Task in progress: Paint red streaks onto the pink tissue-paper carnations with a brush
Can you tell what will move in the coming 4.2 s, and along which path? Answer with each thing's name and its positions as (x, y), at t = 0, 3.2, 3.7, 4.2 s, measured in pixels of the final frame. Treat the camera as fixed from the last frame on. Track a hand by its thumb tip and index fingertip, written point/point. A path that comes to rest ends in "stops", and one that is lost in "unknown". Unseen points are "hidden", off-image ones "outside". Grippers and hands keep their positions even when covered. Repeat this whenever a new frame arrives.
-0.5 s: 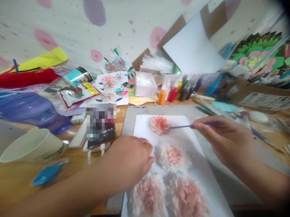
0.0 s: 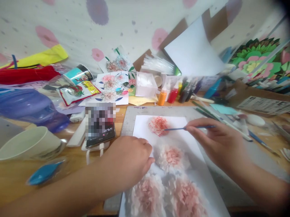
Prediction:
white paper sheet with pink tissue carnations: (169, 169) (125, 158) (127, 142) (128, 128)
left hand: (152, 157)/(144, 160) (75, 148)/(72, 134) unknown

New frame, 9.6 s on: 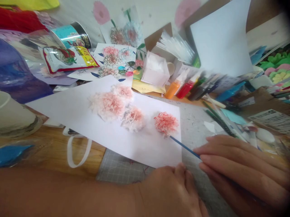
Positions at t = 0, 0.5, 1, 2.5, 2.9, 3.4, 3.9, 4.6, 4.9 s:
thin blue paintbrush: (211, 165) (211, 165) (211, 166) (217, 159) (218, 163) (209, 165) (208, 167) (203, 162) (210, 165)
left hand: (189, 191)/(191, 195) (188, 192)/(192, 196) (189, 194)/(194, 198) (189, 199)/(189, 196) (188, 199)/(190, 197) (187, 197)/(191, 199) (188, 196)/(189, 205) (187, 196)/(191, 205) (188, 196)/(190, 197)
right hand: (205, 172)/(201, 167) (206, 170)/(201, 166) (205, 172)/(199, 165) (211, 165)/(204, 161) (212, 179)/(208, 169) (197, 184)/(198, 174) (202, 171)/(197, 169) (198, 167)/(194, 166) (201, 171)/(197, 168)

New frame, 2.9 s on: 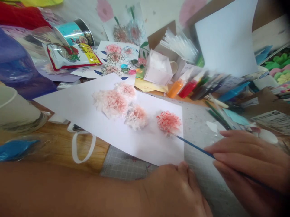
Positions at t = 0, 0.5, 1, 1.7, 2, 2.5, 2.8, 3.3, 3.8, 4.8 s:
thin blue paintbrush: (222, 162) (213, 163) (212, 165) (207, 161) (214, 163) (209, 165) (214, 168) (220, 165) (219, 165) (218, 162)
left hand: (190, 197)/(192, 195) (189, 195)/(193, 197) (190, 194)/(191, 203) (189, 194)/(193, 202) (190, 194)/(192, 195) (191, 196)/(192, 207) (193, 194)/(194, 203) (191, 198)/(192, 192) (190, 196)/(193, 196) (190, 191)/(195, 194)
right hand: (215, 178)/(212, 167) (200, 182)/(202, 172) (206, 169)/(201, 167) (201, 165)/(198, 164) (204, 170)/(201, 166) (204, 168)/(200, 169) (210, 179)/(204, 172) (213, 173)/(208, 170) (214, 175)/(210, 170) (214, 164)/(214, 167)

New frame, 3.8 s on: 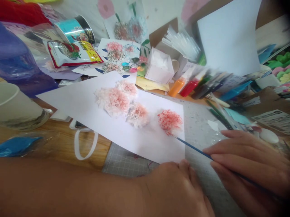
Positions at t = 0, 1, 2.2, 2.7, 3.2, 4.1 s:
thin blue paintbrush: (220, 163) (219, 160) (233, 149) (226, 128) (221, 128) (226, 129)
left hand: (191, 193)/(194, 193) (191, 188)/(196, 191) (190, 190)/(193, 190) (195, 190)/(189, 187) (194, 187)/(191, 187) (194, 189)/(188, 183)
right hand: (215, 173)/(211, 168) (215, 162)/(215, 165) (222, 152)/(224, 146) (223, 123)/(222, 127) (218, 121)/(219, 127) (225, 122)/(225, 127)

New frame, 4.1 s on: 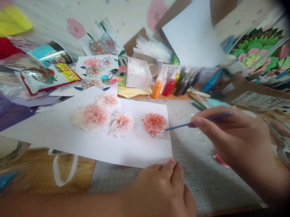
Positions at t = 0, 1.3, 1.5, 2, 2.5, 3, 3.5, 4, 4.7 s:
thin blue paintbrush: (196, 123) outside outside outside (210, 129) (208, 156) (208, 151) (202, 147) (204, 144)
left hand: (184, 187)/(180, 182) (179, 195)/(180, 184) (178, 192)/(182, 183) (181, 192)/(183, 185) (179, 187)/(181, 187) (183, 187)/(185, 189) (183, 182)/(183, 186) (185, 186)/(183, 184) (183, 191)/(182, 185)

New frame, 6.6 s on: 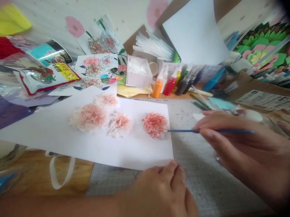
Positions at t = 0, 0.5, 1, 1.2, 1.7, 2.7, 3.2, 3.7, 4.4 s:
thin blue paintbrush: (205, 131) (202, 133) (201, 141) (200, 141) (203, 144) (193, 137) (193, 135) outside outside
left hand: (182, 189)/(182, 189) (182, 188)/(181, 189) (186, 191)/(182, 186) (185, 191)/(180, 189) (184, 190)/(181, 186) (184, 190)/(181, 187) (181, 192)/(179, 186) (182, 198)/(182, 186) (184, 198)/(183, 186)
right hand: (201, 129)/(201, 132) (198, 133)/(197, 134) (194, 138)/(194, 141) (195, 141)/(195, 142) (195, 142)/(194, 144) (189, 136)/(191, 139) (190, 135)/(194, 139) outside outside

